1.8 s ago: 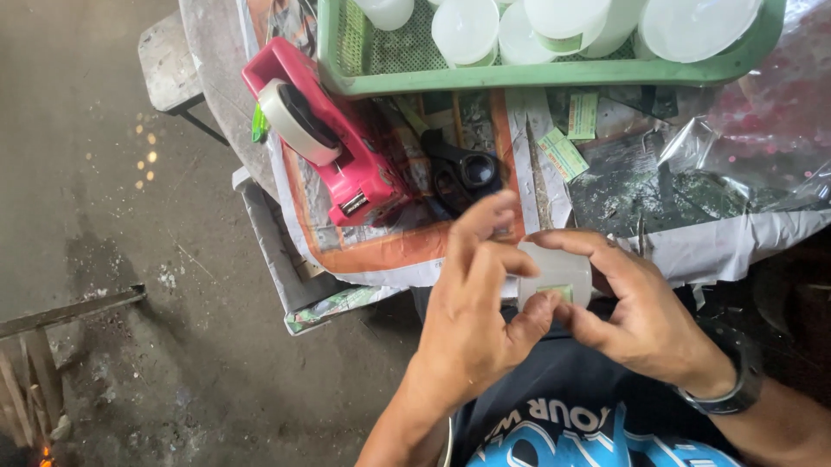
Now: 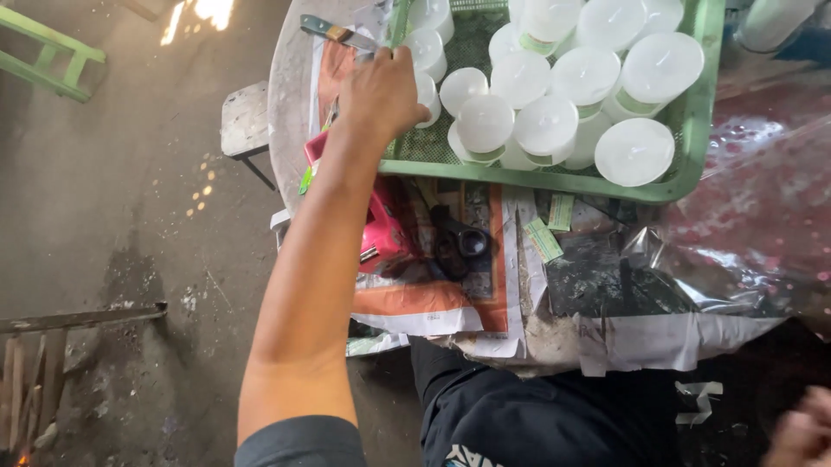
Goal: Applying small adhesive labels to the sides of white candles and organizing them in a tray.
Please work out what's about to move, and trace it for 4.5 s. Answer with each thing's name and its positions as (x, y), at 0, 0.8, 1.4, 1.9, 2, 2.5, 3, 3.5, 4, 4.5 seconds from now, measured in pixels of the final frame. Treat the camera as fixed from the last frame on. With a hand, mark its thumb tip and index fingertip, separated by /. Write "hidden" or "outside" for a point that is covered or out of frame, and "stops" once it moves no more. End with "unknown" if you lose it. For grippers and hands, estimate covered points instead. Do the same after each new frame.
white candle: (423, 99) (578, 294) (687, 394) (704, 374) (694, 364) (617, 319) (606, 308) (594, 311) (596, 315) outside
small green label: (545, 244) (545, 244) (545, 244) (539, 235) (529, 243) (572, 347) (576, 310) (572, 319) (575, 333) outside
left hand: (429, 111)/(403, 60) (547, 316)/(563, 257) (601, 310)/(608, 277) (538, 236)/(519, 231) (529, 233)/(518, 236) (588, 335)/(586, 326) (569, 322)/(558, 329) (577, 329)/(546, 325) (390, 256)/(373, 254) (516, 310)/(495, 291)
right hand: (773, 408)/(794, 389) outside/(643, 330) (690, 439)/(690, 342) (714, 413)/(689, 317) (701, 399)/(678, 313) (630, 349)/(612, 285) (613, 336)/(606, 274) (597, 337)/(599, 275) (593, 341)/(599, 278) outside

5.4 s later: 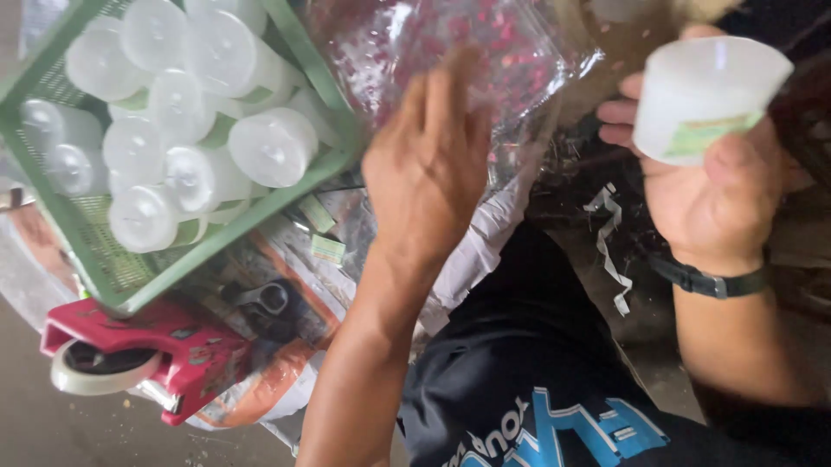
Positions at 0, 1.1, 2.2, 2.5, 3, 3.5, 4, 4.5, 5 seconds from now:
white candle: (708, 100) (610, 71) (358, 284) (294, 337) (264, 367) (288, 359) (288, 383) (262, 399) (303, 361)
small green label: (712, 135) (595, 97) (373, 282) (319, 327) (285, 334) (321, 346) (326, 353) (300, 370) (338, 349)
pink tape dispenser: (149, 357) (149, 357) (149, 357) (131, 357) stops
clear plastic sheet: (461, 65) (463, 41) (339, 251) stops
left hand: (469, 102)/(472, 55) (512, 1)/outside (136, 441)/(138, 426) (144, 407)/(173, 397) (204, 416)/(209, 415) (261, 442)/(254, 451) (283, 414)/(258, 402) (257, 410)/(161, 393) (142, 405)/(174, 392)
right hand: (705, 146)/(686, 33) (609, 100)/(630, 12) unknown

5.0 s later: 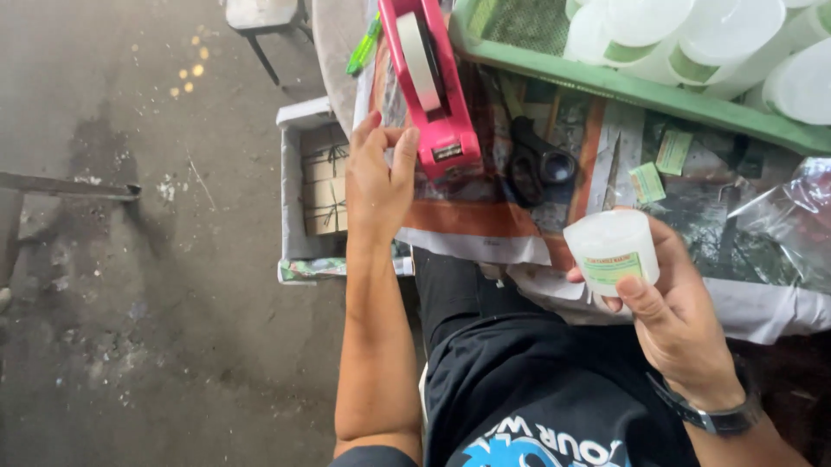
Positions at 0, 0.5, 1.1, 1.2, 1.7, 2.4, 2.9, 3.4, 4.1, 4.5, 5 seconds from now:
white candle: (613, 252) (600, 250) (582, 250) (576, 260) (587, 266) (626, 316) outside (548, 15) stops
white candle: outside outside outside outside outside outside outside outside (618, 87) (630, 296) (695, 321)
small green label: (614, 270) (601, 266) (579, 267) (571, 275) (593, 280) hidden hidden (535, 45) stops
left hand: (408, 128)/(411, 146) (447, 153)/(447, 168) (460, 240)/(469, 248) (539, 278)/(552, 277) (592, 275)/(587, 274) (630, 324)/(639, 252) (663, 7)/outside outside (631, 105)/outside (621, 323)/(649, 259) (643, 193)/(622, 170)
right hand: (625, 277)/(618, 220) (610, 276)/(608, 215) (589, 271)/(589, 220) (582, 275)/(584, 224) (597, 294)/(592, 234) (622, 364)/(645, 298) (650, 374)/(617, 297) (760, 366)/(729, 304) (791, 332)/(733, 256) (679, 367)/(683, 275) (698, 359)/(697, 276)

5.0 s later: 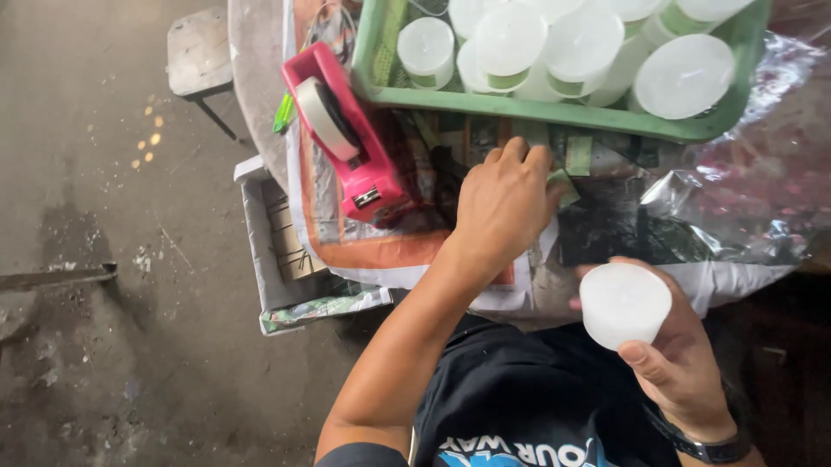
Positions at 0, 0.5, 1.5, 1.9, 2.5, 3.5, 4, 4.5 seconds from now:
white candle: (625, 305) (634, 255) hidden hidden (577, 266) (595, 268) (584, 276) (564, 279)
small green label: (562, 188) (598, 269) hidden hidden (575, 283) (600, 283) (591, 290) (554, 304)
left hand: (559, 194)/(534, 177) (592, 281)/(604, 245) (569, 322)/(544, 309) (567, 304)/(556, 290) (567, 283)/(537, 296) (360, 184)/(374, 190) (385, 222)/(391, 233) (530, 331)/(499, 329)
right hand: (622, 344)/(616, 263) (653, 298)/(628, 220) unknown

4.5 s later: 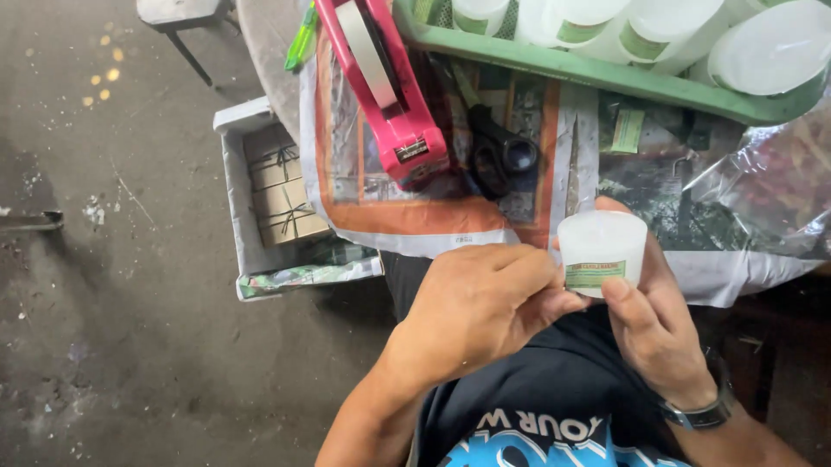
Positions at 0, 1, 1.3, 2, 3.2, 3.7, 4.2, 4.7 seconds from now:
white candle: (601, 252) (623, 257) (630, 255) (611, 250) (606, 247) (594, 245) (603, 252) (604, 248)
small green label: (595, 275) (611, 289) (615, 284) (613, 276) (612, 274) (605, 271) (591, 278) (594, 272)
left hand: (575, 300)/(536, 297) (599, 272)/(569, 181) (392, 143)/(374, 139) (406, 182)/(405, 188) (409, 180)/(416, 193) (390, 195)/(394, 207) (587, 268)/(583, 271) (593, 273)/(588, 266)
right hand: (610, 277)/(606, 206) (633, 297)/(625, 209) (637, 299)/(625, 209) (628, 274)/(606, 217) (625, 272)/(611, 221) (617, 271)/(600, 222) (601, 287)/(580, 227) (606, 293)/(588, 230)

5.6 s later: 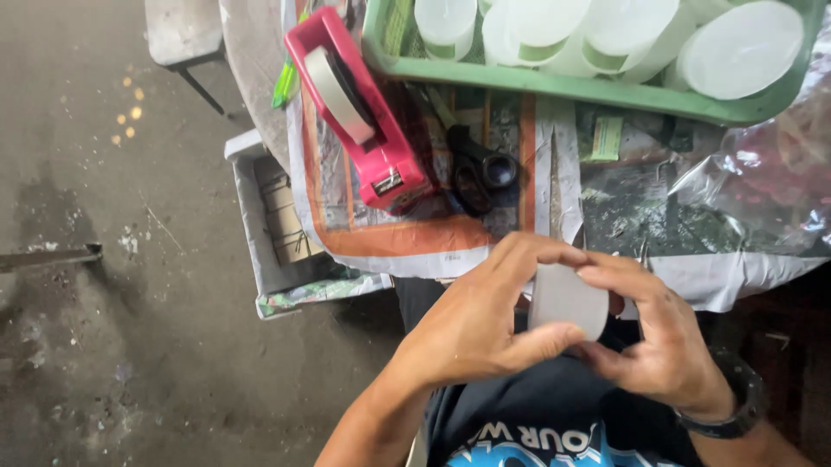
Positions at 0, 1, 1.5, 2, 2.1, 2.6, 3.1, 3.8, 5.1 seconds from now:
white candle: (569, 302) (448, 6) stops
white candle: hidden outside outside (589, 234) (581, 223) (634, 223) (708, 335) (668, 325) (611, 338)
small green label: (606, 137) (606, 137) (606, 137) (606, 137) (606, 137) (606, 137) (628, 184) (669, 268) (589, 299)
left hand: (571, 334)/(575, 262) outside outside (567, 270)/(604, 207) (565, 278)/(601, 207) (623, 233)/(637, 177) (663, 232)/(659, 193) (662, 284)/(674, 270) (628, 300)/(612, 292)
right hand: (573, 346)/(592, 276) (697, 307)/(713, 251) (692, 285)/(697, 239) (676, 346)/(618, 251) (750, 388)/(669, 295) (663, 409)/(610, 397) (769, 300)/(691, 283) (686, 298)/(635, 291) (610, 307)/(600, 305)

